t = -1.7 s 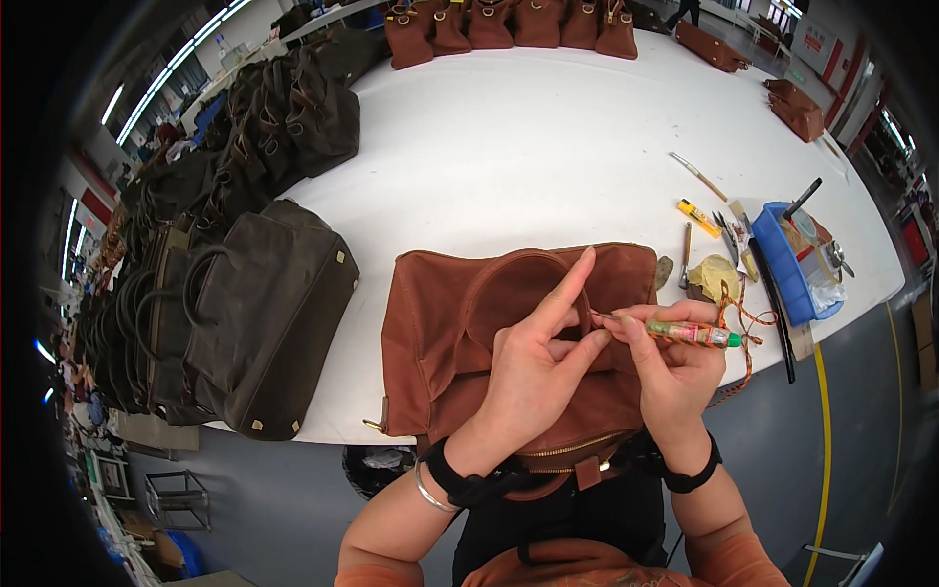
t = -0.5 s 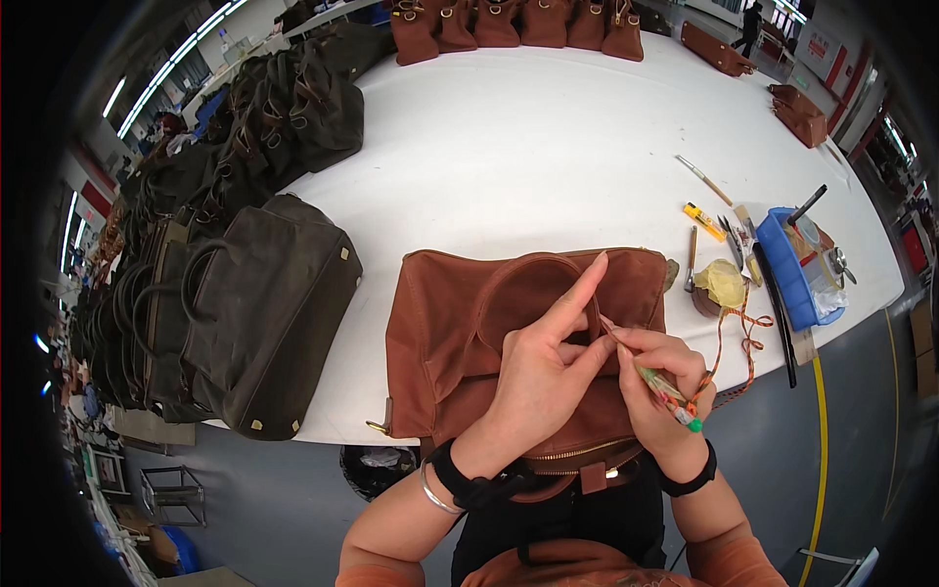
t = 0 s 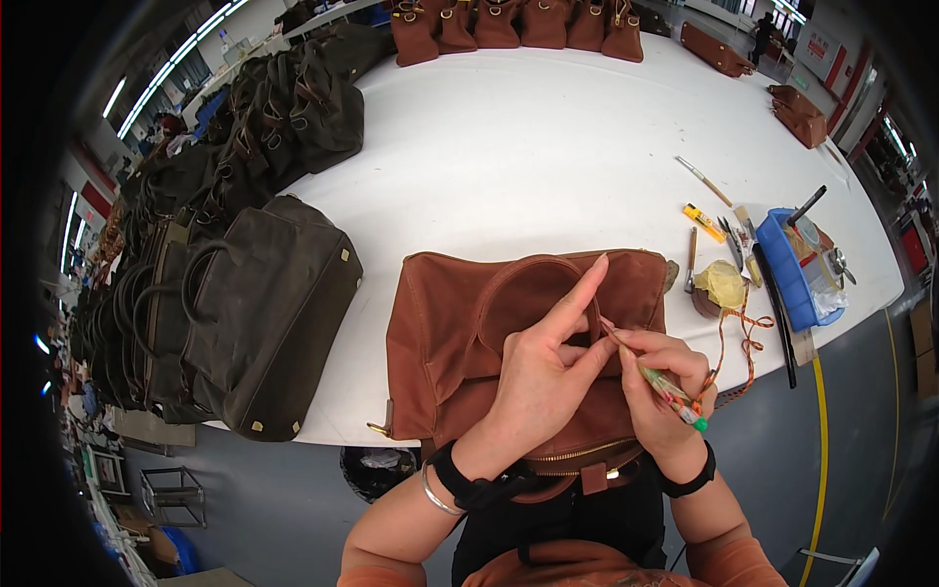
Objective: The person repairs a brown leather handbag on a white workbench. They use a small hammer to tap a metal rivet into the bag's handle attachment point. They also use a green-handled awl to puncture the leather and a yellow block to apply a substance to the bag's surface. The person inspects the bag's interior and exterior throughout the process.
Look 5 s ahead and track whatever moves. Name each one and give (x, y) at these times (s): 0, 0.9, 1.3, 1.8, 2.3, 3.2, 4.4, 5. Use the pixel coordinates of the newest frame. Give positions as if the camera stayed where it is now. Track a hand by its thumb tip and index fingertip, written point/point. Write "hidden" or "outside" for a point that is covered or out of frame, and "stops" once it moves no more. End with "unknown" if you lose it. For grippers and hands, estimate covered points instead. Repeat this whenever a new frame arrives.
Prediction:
brown leather handbag: (511, 357) (512, 358) (533, 347) (534, 342) (533, 346) stops
green-tipped awl with braided cord: (668, 392) (692, 374) (788, 358) (809, 417) (813, 384) hidden (757, 283) (757, 283)
round yellow-topped jar: (719, 289) (719, 289) (719, 289) (719, 289) (719, 289) (719, 289) (715, 287) (843, 267)
left hand: (604, 344)/(593, 261) (609, 343)/(596, 262) (590, 314)/(581, 263) (574, 363)/(577, 319) (596, 455)/(594, 426) (557, 503)/(556, 475) (556, 502)/(552, 468) (549, 496)/(551, 468)
right hand: (619, 358)/(643, 354) (645, 353)/(677, 345) (753, 375)/(768, 339) (790, 426)/(802, 421) (813, 381)/(802, 368) (742, 254)/(736, 252) (671, 293)/(676, 273) (839, 264)/(841, 249)

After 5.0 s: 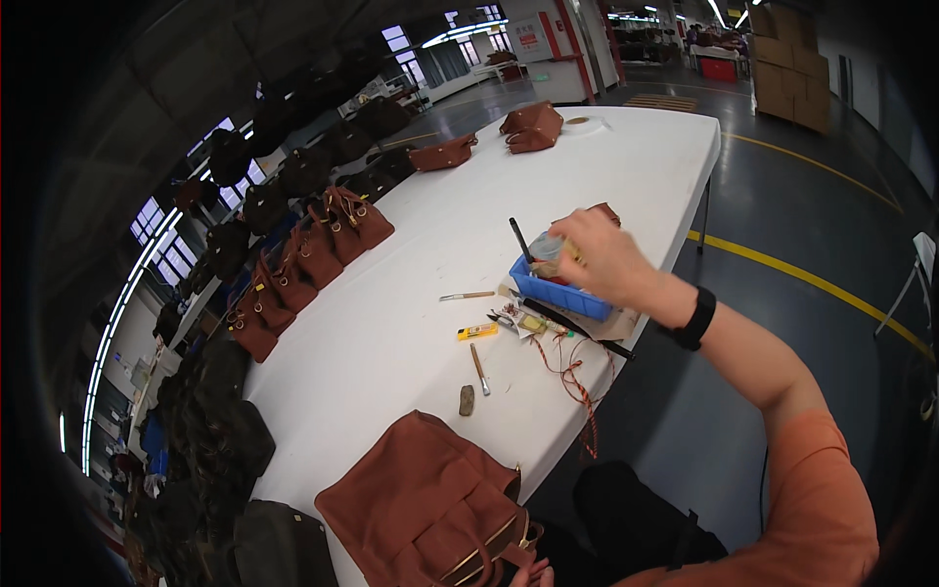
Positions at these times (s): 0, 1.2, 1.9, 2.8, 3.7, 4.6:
brown leather handbag: (425, 506) (425, 506) (425, 499) (428, 500) (428, 498) (447, 476)
green-tipped awl with braided cord: (549, 336) (549, 336) (549, 336) (527, 336) (541, 258) (492, 522)
left hand: (548, 572)/(533, 555) (562, 560)/(556, 557) (403, 586)/(389, 577) (379, 565)/(360, 551) (378, 567)/(366, 550) (408, 555)/(394, 538)
right hand: (565, 255)/(560, 240) (638, 199)/(632, 219) (633, 349)/(623, 354) (508, 358)/(517, 363) (528, 289)/(519, 274) (430, 555)/(421, 549)

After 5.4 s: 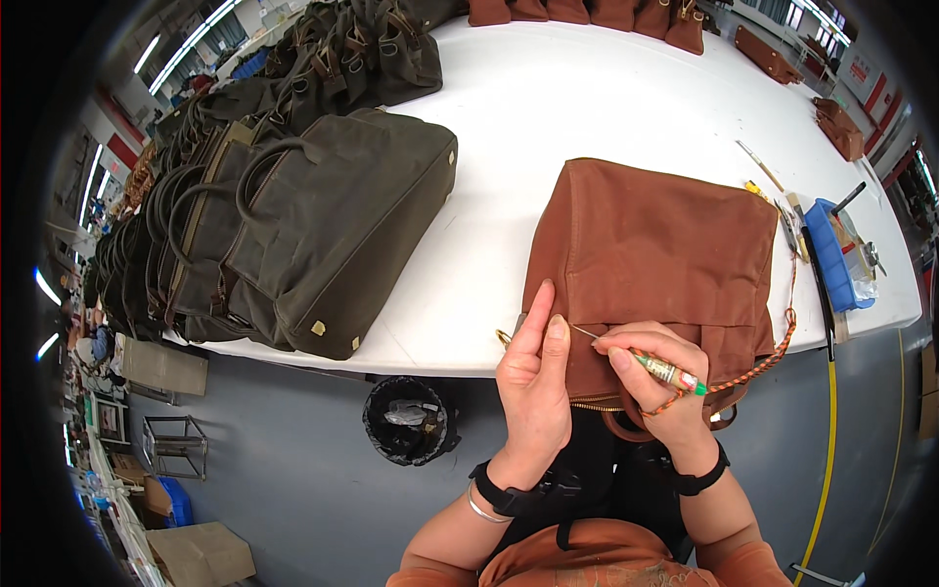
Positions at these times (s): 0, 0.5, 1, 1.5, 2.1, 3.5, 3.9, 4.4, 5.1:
brown leather handbag: (656, 276) (655, 276) (654, 279) (664, 277) (613, 274) (616, 285) (617, 289) (623, 292) (635, 290)
green-tipped awl with braided cord: (664, 367) (661, 368) (647, 377) (594, 403) (765, 266) (779, 248) stops
left hand: (560, 326)/(548, 287) (560, 323)/(546, 285) (556, 322)/(545, 287) (556, 315)/(539, 283) (491, 289)/(468, 259) (472, 302)/(474, 264) (471, 301)/(479, 264) (506, 347)/(453, 299) (578, 324)/(554, 272)

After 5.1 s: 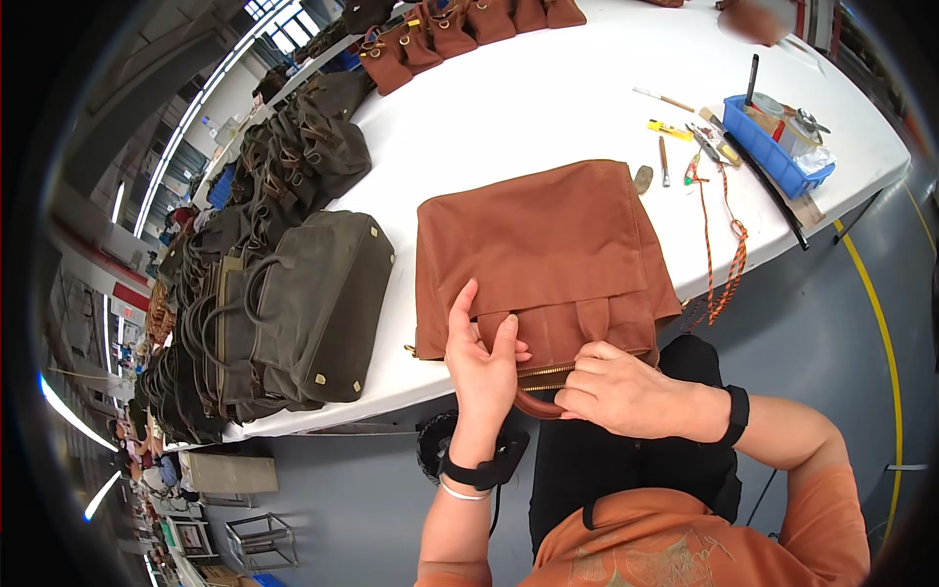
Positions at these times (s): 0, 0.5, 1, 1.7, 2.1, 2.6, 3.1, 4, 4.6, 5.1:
brown leather handbag: (543, 271) (545, 269) (547, 267) (553, 274) (546, 268) (564, 262) (551, 246) (549, 259) (553, 270) (554, 285)
left hand: (508, 317)/(479, 283) (501, 321)/(481, 286) (518, 324)/(492, 286) (526, 359)/(520, 292) (518, 330)/(538, 268) (566, 410)/(615, 382) (527, 338)/(546, 282) (530, 327)/(568, 277) (527, 273)/(488, 199) (494, 195)/(464, 144)
right hand: (566, 415)/(580, 406) (576, 413)/(589, 407) (580, 410)/(593, 404) (522, 125)/(538, 159) (557, 244)/(566, 254) (541, 139)/(568, 168) (542, 142)/(571, 172) (573, 169)/(562, 159) (559, 216)/(583, 204) (564, 243)/(585, 235)

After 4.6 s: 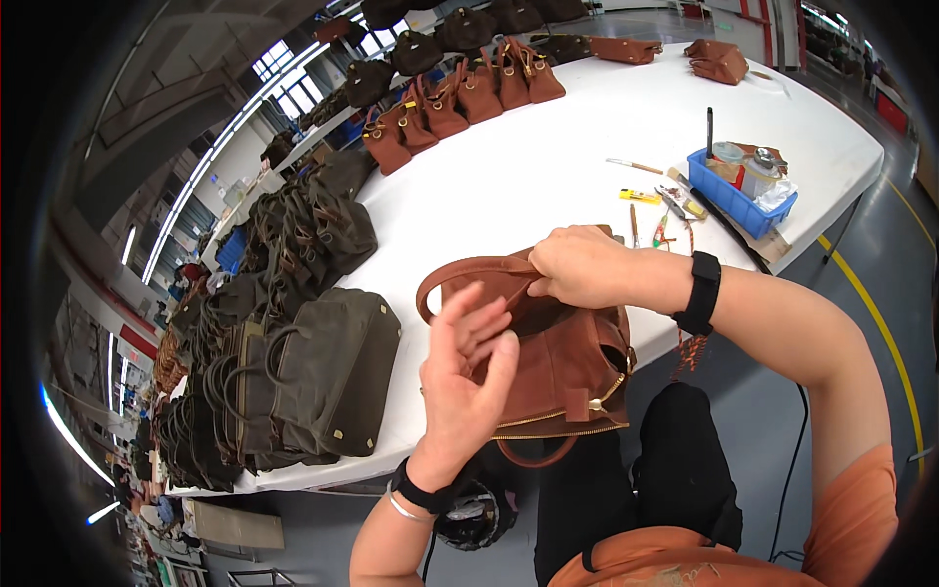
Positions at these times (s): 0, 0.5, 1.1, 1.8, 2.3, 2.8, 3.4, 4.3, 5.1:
brown leather handbag: (536, 338) (533, 350) (533, 355) (544, 330) (552, 330) (539, 327) (553, 318) stops
left hand: (508, 342)/(474, 284) (478, 282)/(453, 239) (493, 277)/(483, 248) (431, 333)/(421, 297) (476, 393)/(489, 353) (447, 297)/(444, 308) (445, 300)/(449, 299) (442, 335)/(463, 308) (457, 358)/(457, 310)
right hand: (537, 292)/(558, 279) (542, 314)/(561, 306) (558, 315)/(562, 318) (540, 259)/(559, 254) (544, 245)/(570, 257) (602, 357)/(566, 242) (636, 245)/(618, 240) (676, 278)/(656, 260) (665, 302)/(636, 275)

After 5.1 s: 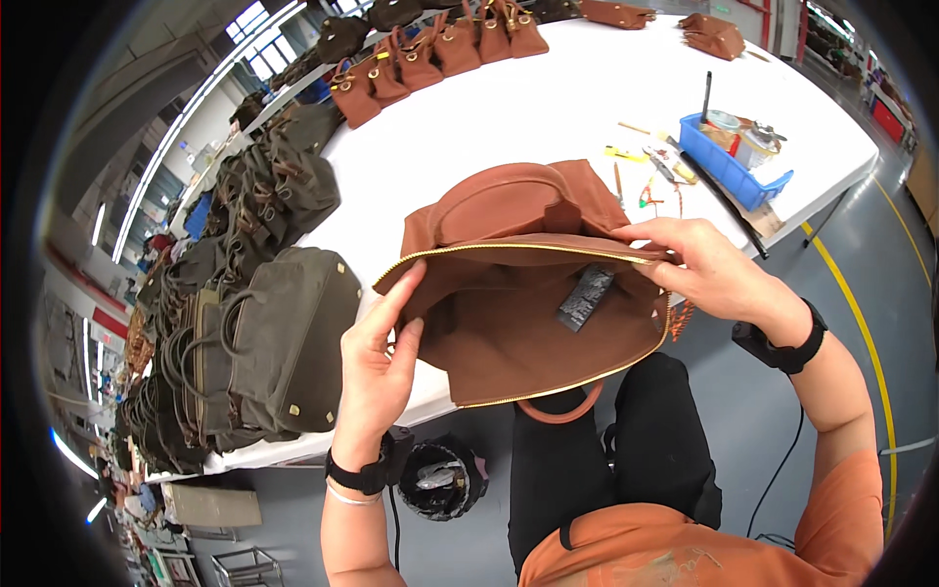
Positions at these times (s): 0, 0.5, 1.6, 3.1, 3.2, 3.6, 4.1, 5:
brown leather handbag: (528, 286) (522, 290) (496, 284) (504, 288) stops
yellow lighter: (627, 154) (627, 154) (627, 154) (594, 417) (568, 447) (549, 438) (542, 430) (546, 453)
left hand: (419, 325)/(419, 270) (425, 362)/(435, 309) (471, 428)/(455, 353) (509, 421)/(488, 353) (514, 425)/(491, 359) (511, 432)/(486, 367) (508, 430)/(482, 365) (502, 418)/(466, 347)
right hand: (655, 267)/(622, 235) (650, 264)/(606, 228) (637, 325)/(626, 301) (592, 431)/(582, 426) (564, 451)/(557, 465) (538, 410)/(538, 447) (533, 408)/(532, 440) (528, 427)/(529, 461)

